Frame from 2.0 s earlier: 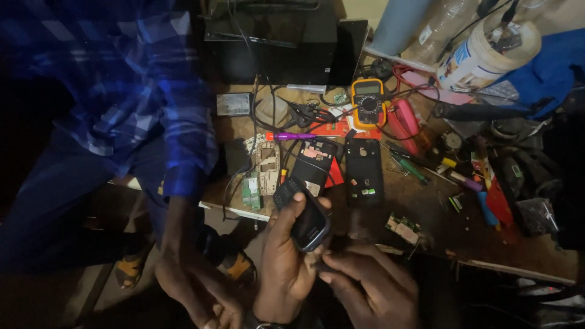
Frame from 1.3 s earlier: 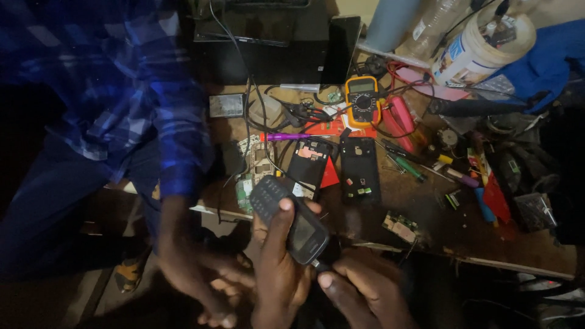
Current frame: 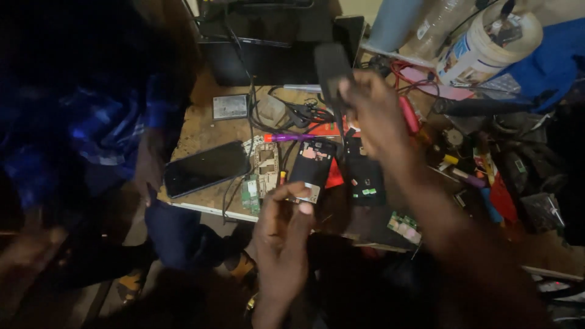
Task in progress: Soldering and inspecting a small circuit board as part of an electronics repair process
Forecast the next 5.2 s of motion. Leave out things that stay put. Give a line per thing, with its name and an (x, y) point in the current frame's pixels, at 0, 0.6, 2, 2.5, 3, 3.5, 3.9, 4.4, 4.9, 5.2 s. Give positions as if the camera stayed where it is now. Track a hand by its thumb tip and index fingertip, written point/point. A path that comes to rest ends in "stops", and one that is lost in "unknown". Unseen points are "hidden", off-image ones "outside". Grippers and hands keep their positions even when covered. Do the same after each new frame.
black keypad phone: (335, 77) (315, 32) (317, 26) (317, 26) hidden hidden hidden hidden hidden hidden
opened smartphone body with white label: (312, 170) (312, 170) (317, 175) (314, 243) (344, 277) (352, 287) (352, 305) (352, 303) (360, 306) (354, 300)
green circuit board: (405, 227) (405, 227) (405, 227) (405, 227) (405, 227) (406, 231) (396, 277) (389, 279) (398, 286) (427, 273)
black charging cable: (344, 151) (300, 96) (313, 95) stops
left hand: (304, 206)/(303, 188) (288, 206)/(295, 201) (331, 208)/(300, 194) (323, 233)/(321, 221) (344, 270)/(343, 251) (351, 276)/(355, 266) (352, 296)/(364, 288) (355, 295)/(367, 285) (367, 305)/(372, 293) (354, 288)/(360, 275)
right hand: (343, 84)/(346, 79) (312, 34)/(329, 19) (327, 195)/(327, 195) (340, 268)/(335, 258) (406, 241)/(414, 215) (408, 247)/(408, 228) (399, 295)/(368, 255) (392, 304)/(382, 252) (397, 305)/(391, 268) (441, 298)/(444, 264)

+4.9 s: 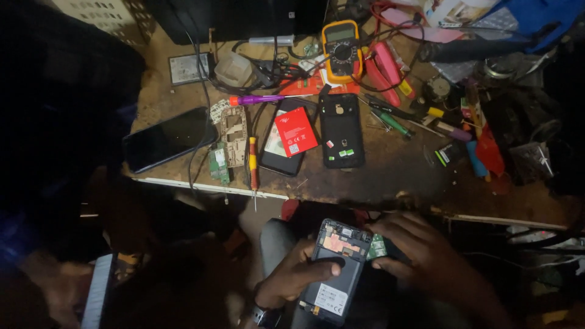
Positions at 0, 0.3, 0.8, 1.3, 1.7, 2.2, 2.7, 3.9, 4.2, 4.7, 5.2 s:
opened smartphone body with white label: (335, 270) (332, 263) (338, 263) (337, 260) (341, 261) (361, 279) (354, 274) stops
green circuit board: (376, 247) (409, 232) (353, 235) (352, 233) (354, 232) (376, 247) (373, 258) (374, 249) (369, 247) stops
left hand: (341, 269)/(347, 256) (330, 252)/(338, 239) (329, 266)/(339, 229) (336, 259)/(339, 220) (341, 262)/(343, 222) (360, 270)/(371, 240) (332, 242)/(364, 237) (333, 242)/(366, 233) (340, 245)/(366, 234) (340, 246)/(366, 238) (340, 244)/(366, 231)
right hand: (374, 266)/(369, 230) (422, 256)/(426, 222) (360, 257)/(363, 220) (358, 256)/(365, 220) (362, 256)/(369, 220) (386, 271)/(396, 237) (383, 282)/(393, 244) (382, 271)/(394, 237) (374, 269)/(387, 235) stops

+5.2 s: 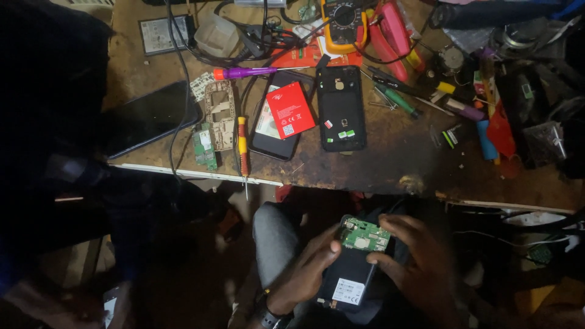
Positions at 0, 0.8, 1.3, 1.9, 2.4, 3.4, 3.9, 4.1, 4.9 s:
green circuit board: (366, 235) (362, 230) (362, 232) (362, 230) (354, 227) (347, 227) (355, 226) (354, 229) (373, 238)
left hand: (338, 239)/(365, 221) (352, 254)/(363, 226) (356, 256)/(367, 234) (348, 239)/(367, 237) (346, 232)/(363, 237) (343, 233)/(360, 226) (338, 230)/(360, 225) (319, 227)/(354, 220) (301, 232)/(358, 229)
right hand: (370, 259)/(383, 222) (379, 254)/(383, 216) (376, 253)/(382, 219) (377, 249)/(384, 221) (364, 249)/(362, 236) (359, 246)/(359, 239) (373, 236)/(371, 209) (377, 239)/(375, 225) (394, 239)/(390, 229)

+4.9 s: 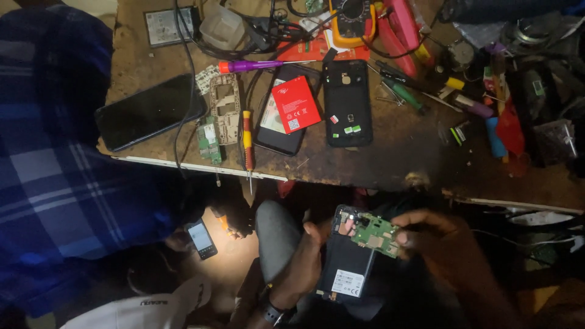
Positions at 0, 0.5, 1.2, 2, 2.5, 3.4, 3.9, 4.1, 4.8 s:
green circuit board: (378, 235) (369, 229) (360, 222) stops
left hand: (307, 227)/(364, 225) (310, 227)/(361, 222) (319, 224)/(350, 211) (329, 225)/(362, 221) (341, 230)/(363, 222) (340, 231)/(365, 222) (341, 230)/(366, 225) (338, 228)/(367, 226) (339, 228)/(361, 229)
right hand: (399, 236)/(396, 225) (389, 233)/(386, 219) (382, 223)/(377, 213) (380, 226)/(376, 215) (379, 228)/(374, 216) (379, 227)/(378, 214) (377, 225)/(375, 215) (377, 224)/(375, 216) (384, 226)/(369, 212)

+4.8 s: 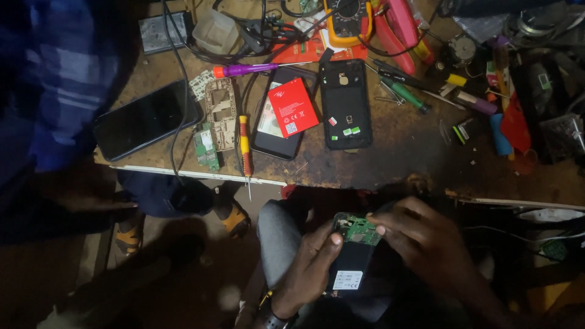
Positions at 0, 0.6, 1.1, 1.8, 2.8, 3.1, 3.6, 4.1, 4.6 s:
opened smartphone body with white label: (351, 257) (351, 257) (350, 257) (349, 256) (347, 259) (346, 259) (349, 256) (338, 250) (336, 248)
green circuit board: (359, 230) (358, 230) (359, 231) (356, 229) (353, 233) (352, 234) (354, 230) (341, 220) (339, 218)
left hand: (338, 235)/(362, 234) (337, 234)/(364, 230) (338, 233)/(365, 226) (336, 231)/(361, 231) (330, 226)/(360, 233) (334, 228)/(361, 228) (329, 225)/(323, 247) (315, 217)/(327, 235) (312, 216)/(328, 232)
right hand: (386, 230)/(370, 216) (382, 226)/(369, 215) (385, 228)/(369, 217) (377, 234)/(367, 212) (378, 234)/(362, 218) (370, 234)/(362, 219) (382, 177)/(381, 163) (422, 88)/(412, 75) (424, 96)/(418, 76)

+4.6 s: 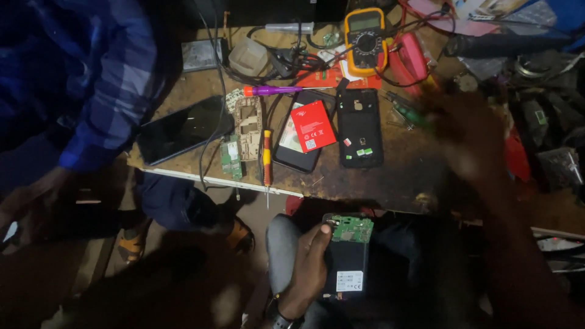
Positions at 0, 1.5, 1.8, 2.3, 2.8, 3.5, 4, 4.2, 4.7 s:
black tweezers: hidden (363, 255) (372, 246) (421, 187) (405, 137) stops
left hand: (326, 225)/(340, 242) (335, 229)/(353, 233) (344, 231)/(355, 234) (340, 229)/(355, 230) (335, 227)/(350, 224) (323, 224)/(343, 239) (319, 228)/(343, 236) (318, 228)/(337, 239) (316, 222)/(342, 237)
right hand: (432, 122)/(427, 104) (363, 242)/(344, 240) (369, 244)/(348, 237) (421, 197)/(426, 165) (422, 168)/(427, 157) (366, 226)/(351, 209) (366, 226)/(349, 213) (363, 223)/(349, 213) (368, 223)/(349, 214)

